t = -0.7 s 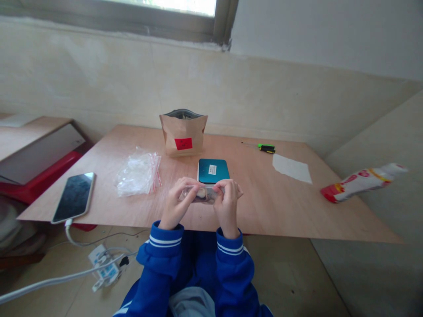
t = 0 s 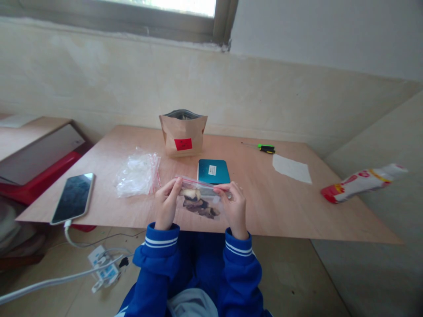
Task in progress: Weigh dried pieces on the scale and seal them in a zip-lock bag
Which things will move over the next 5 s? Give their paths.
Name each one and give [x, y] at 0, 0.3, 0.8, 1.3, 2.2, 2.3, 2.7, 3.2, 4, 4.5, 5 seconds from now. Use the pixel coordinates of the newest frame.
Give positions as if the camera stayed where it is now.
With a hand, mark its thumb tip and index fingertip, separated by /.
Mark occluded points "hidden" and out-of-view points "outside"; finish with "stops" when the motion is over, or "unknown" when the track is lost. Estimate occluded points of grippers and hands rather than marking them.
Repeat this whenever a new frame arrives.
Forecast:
clear zip-lock bag filled with dried pieces: [201, 201] [197, 197] [217, 192] [227, 187] [252, 177] stops
brown paper pouch with red label: [183, 135] [183, 135] [183, 135] [183, 135] [190, 140] [189, 146] [182, 152] stops
left hand: [182, 179]/[185, 191] [171, 177]/[175, 183] [182, 178]/[193, 181] [185, 182]/[191, 183] [183, 142]/[183, 142] [186, 155]/[187, 154] [186, 173]/[189, 173] [188, 172]/[191, 170] [183, 163]/[185, 159] [186, 166]/[189, 164] [186, 172]/[190, 170]
right hand: [217, 188]/[217, 188] [226, 200]/[217, 183] [235, 194]/[238, 187] unknown

